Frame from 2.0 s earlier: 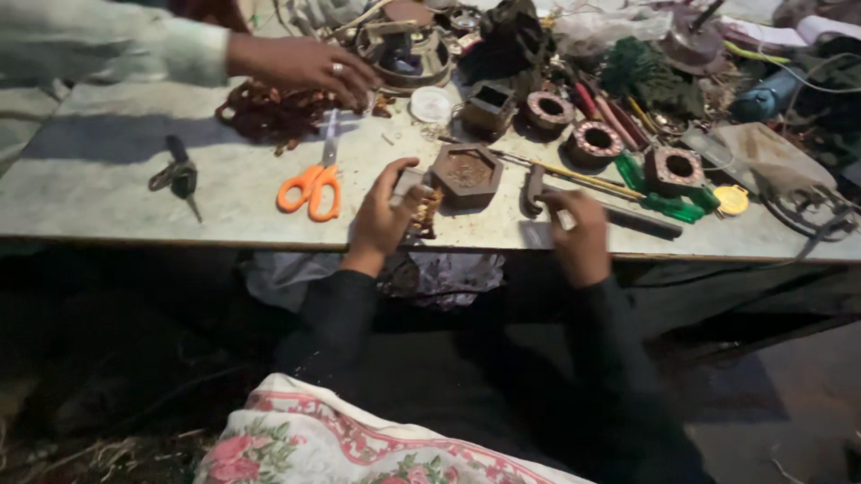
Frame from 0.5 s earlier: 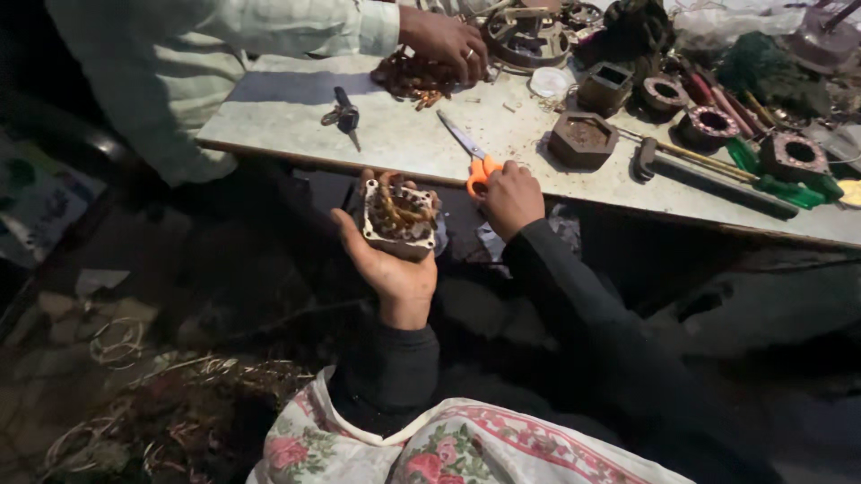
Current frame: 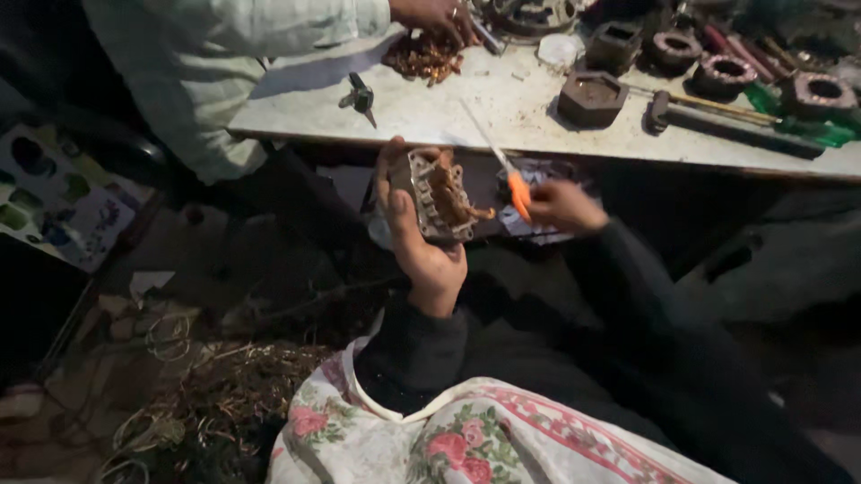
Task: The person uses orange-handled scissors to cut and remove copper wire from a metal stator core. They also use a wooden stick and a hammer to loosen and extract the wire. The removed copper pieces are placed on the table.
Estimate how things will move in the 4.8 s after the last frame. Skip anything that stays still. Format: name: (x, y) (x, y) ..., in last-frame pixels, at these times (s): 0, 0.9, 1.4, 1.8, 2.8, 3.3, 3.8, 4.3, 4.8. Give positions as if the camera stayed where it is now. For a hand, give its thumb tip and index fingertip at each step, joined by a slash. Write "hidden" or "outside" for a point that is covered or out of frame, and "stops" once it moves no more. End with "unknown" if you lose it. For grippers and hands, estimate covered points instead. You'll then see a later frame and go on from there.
orange-handled scissors: (510, 175) (540, 296) (544, 306) (550, 304) (569, 299) (573, 299) (574, 300) (583, 305) (577, 315)
square metal stator core with copper windings: (439, 196) (434, 276) (461, 295) (475, 282) (490, 255) (495, 264) (498, 254) (514, 236) (509, 220)
left hand: (396, 196)/(395, 142) (402, 356)/(366, 231) (467, 373)/(399, 252) (484, 364)/(416, 248) (464, 308)/(447, 204) (467, 331)/(429, 244) (489, 316)/(446, 209) (494, 286)/(465, 184) (448, 236)/(485, 165)
right hand: (520, 208)/(525, 211) (574, 346)/(583, 289) (571, 357)/(579, 288) (551, 358)/(567, 313) (551, 368)/(592, 319) (552, 373)/(591, 311) (553, 359)/(590, 332) (561, 363)/(597, 357) (577, 377)/(564, 367)

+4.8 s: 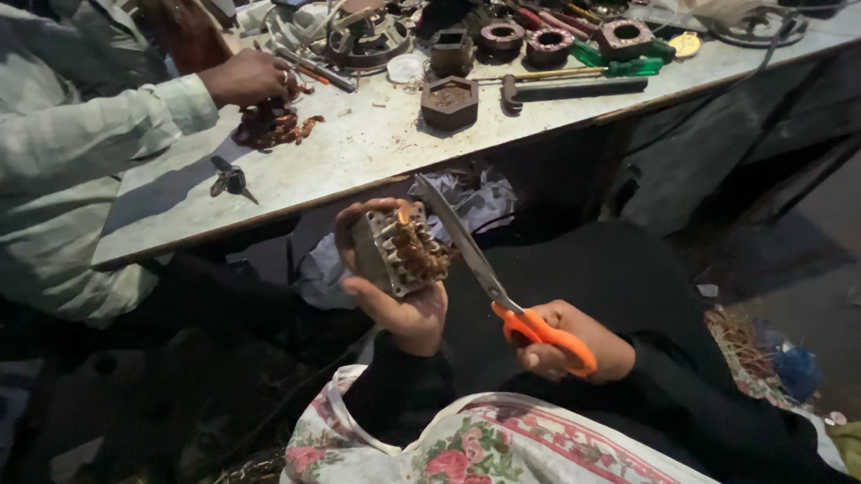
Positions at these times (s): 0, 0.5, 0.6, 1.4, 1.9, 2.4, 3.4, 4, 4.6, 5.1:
orange-handled scissors: (503, 304) (508, 291) (510, 292) (512, 294) (514, 293) (504, 292) (442, 333) (445, 320) (447, 337) (443, 352)
square metal stator core with copper windings: (400, 250) (388, 261) (399, 265) (429, 278) (424, 263) (375, 264) (275, 352) (264, 373) (275, 342) (301, 310)
left hand: (346, 291)/(359, 208) (351, 317)/(342, 224) (369, 331)/(350, 232) (438, 336)/(381, 255) (408, 307)/(386, 224) (328, 317)/(321, 232) (225, 447)/(190, 348) (254, 461)/(184, 374) (222, 420)/(185, 333) (205, 344)/(246, 269)
right hand: (529, 359)/(518, 353) (515, 346)/(538, 301) (514, 351)/(538, 301) (513, 364)/(544, 309) (513, 354)/(529, 342) (524, 325)/(538, 301) (479, 372)/(487, 346) (476, 334)/(501, 323) (480, 387)/(494, 365) (473, 398)/(485, 380)

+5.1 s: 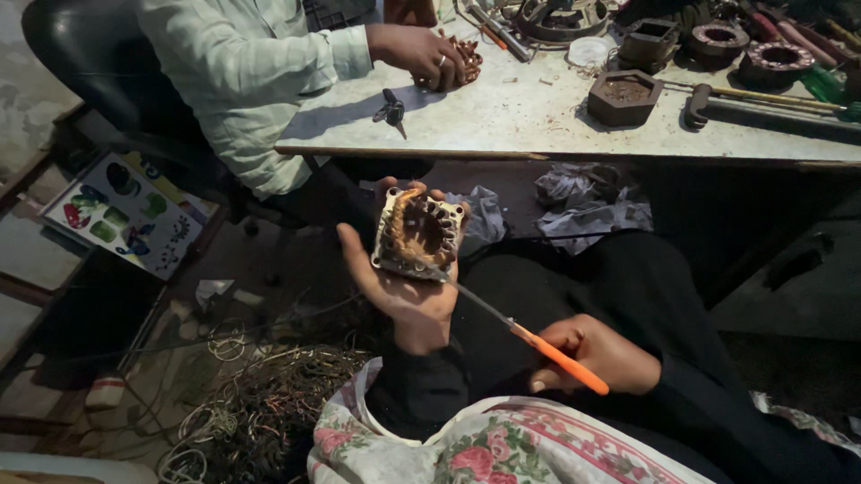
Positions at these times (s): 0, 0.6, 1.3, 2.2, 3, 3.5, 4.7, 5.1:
orange-handled scissors: (521, 331) (524, 323) (534, 310) (548, 316) (533, 331) (563, 288) (553, 310) (550, 309)
square metal stator core with copper windings: (418, 235) (406, 233) (363, 251) (360, 269) (371, 257) (431, 254) (458, 297) (458, 294)
left hand: (339, 230)/(390, 182) (330, 241)/(367, 186) (345, 289)/(312, 223) (368, 308)/(301, 256) (371, 299)/(318, 233) (395, 289)/(399, 207) (492, 364)/(433, 304) (494, 342)/(427, 300)
right hand: (533, 385)/(551, 375) (541, 389)/(542, 356) (548, 381)/(576, 348) (564, 390)/(595, 351) (552, 398)/(552, 382) (568, 361)/(609, 330) (577, 345)/(585, 309) (555, 394)/(588, 331)

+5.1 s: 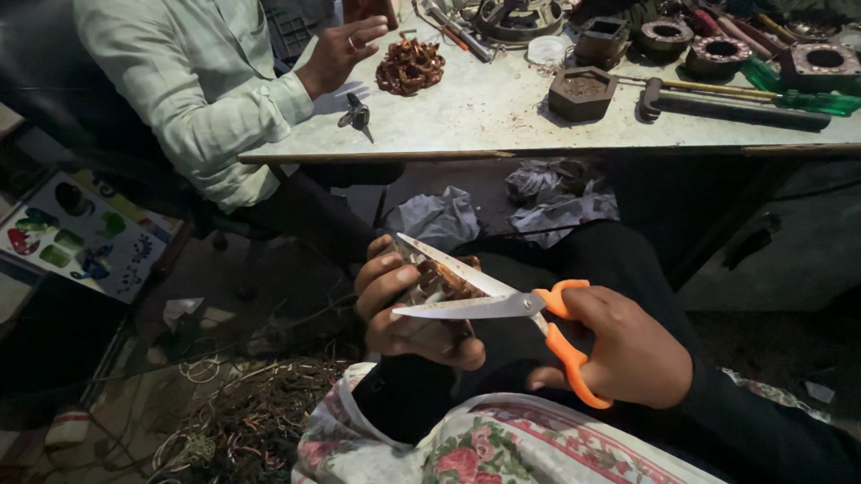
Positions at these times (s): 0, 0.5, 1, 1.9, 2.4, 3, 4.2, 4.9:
square metal stator core with copper windings: (433, 298) (434, 307) (437, 299) (435, 276) (433, 272) (429, 276) (435, 291) (430, 271)
left hand: (471, 344)/(402, 306) (468, 354)/(393, 313) (479, 334)/(395, 303) (452, 330)/(395, 252) (441, 323)/(397, 245) (420, 329)/(386, 246) (484, 329)/(392, 280) (412, 313)/(384, 229)
right hand: (535, 389)/(563, 325) (531, 399)/(547, 327) (529, 387)/(550, 323) (530, 381)/(538, 359) (558, 365)/(555, 378) (523, 376)/(537, 296) (525, 343)/(561, 329) (530, 374)/(567, 326)

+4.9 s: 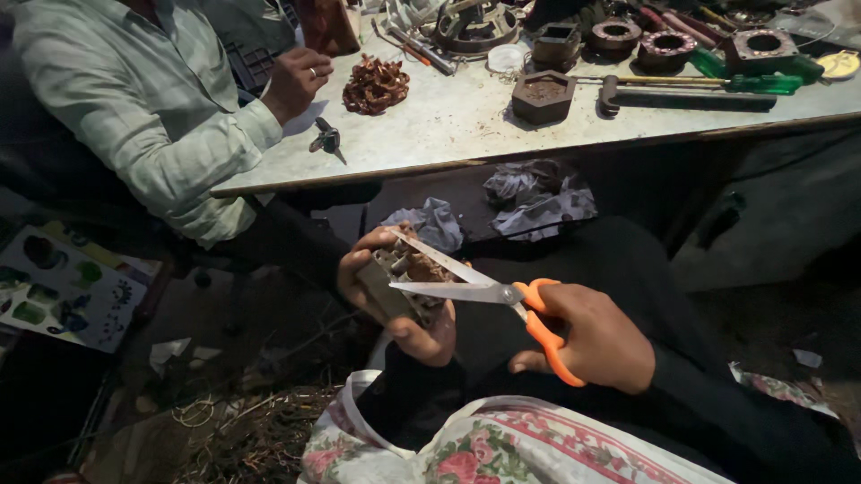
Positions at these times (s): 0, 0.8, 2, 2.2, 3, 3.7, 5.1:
orange-handled scissors: (507, 296) (543, 270) (579, 280) (578, 279) (570, 277) (562, 274) (505, 278)
square metal stator core with copper windings: (406, 282) (432, 251) (487, 262) (492, 261) (494, 258) (480, 250) (408, 277)
left hand: (392, 326)/(357, 247) (352, 255)/(400, 200) (495, 321)/(475, 219) (509, 321)/(482, 221) (512, 311)/(472, 208) (477, 305)/(463, 205) (372, 329)/(386, 229)
right hand: (517, 373)/(548, 322) (551, 324)/(585, 305) (584, 305)/(610, 290) (600, 320)/(615, 287) (572, 312)/(598, 316) (548, 342)/(577, 269) (507, 347)/(515, 319)

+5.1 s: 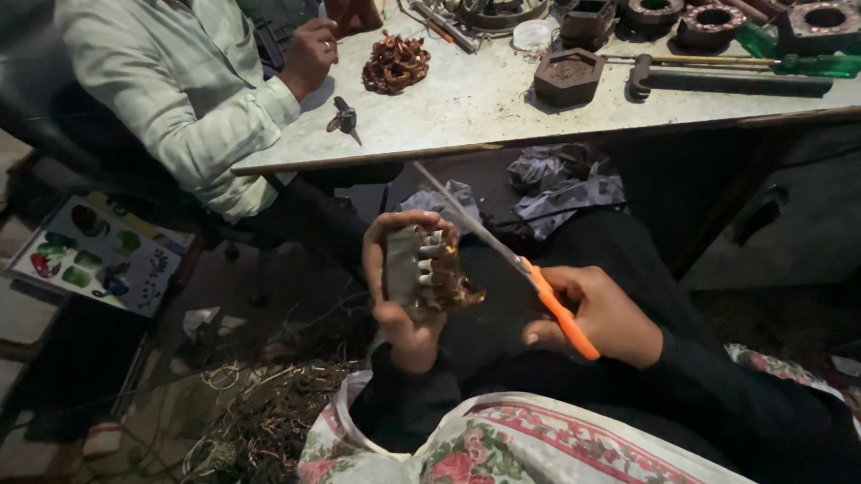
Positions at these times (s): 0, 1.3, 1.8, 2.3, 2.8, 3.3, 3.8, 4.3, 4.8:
orange-handled scissors: (526, 269) (517, 262) (512, 267) (523, 269) (502, 280) (516, 254) (544, 129) (513, 107) (513, 107)
square metal stator core with copper windings: (422, 268) (433, 279) (420, 270) (413, 265) (392, 254) (368, 249) (418, 237) (421, 245) (449, 238)
left hand: (383, 320)/(402, 216) (470, 339)/(409, 233) (447, 331)/(389, 225) (378, 316)/(386, 215) (301, 272)/(363, 207) (285, 284)/(320, 212) (338, 222)/(407, 187) (347, 230)/(413, 200) (414, 240)/(434, 195)
right hand: (524, 340)/(534, 311) (535, 292)/(546, 267) (522, 304)/(561, 305) (521, 337)/(536, 314) (526, 308)/(548, 294) (557, 285)/(569, 275) (565, 160)/(587, 144) (502, 141)/(505, 137) (482, 245)/(475, 226)

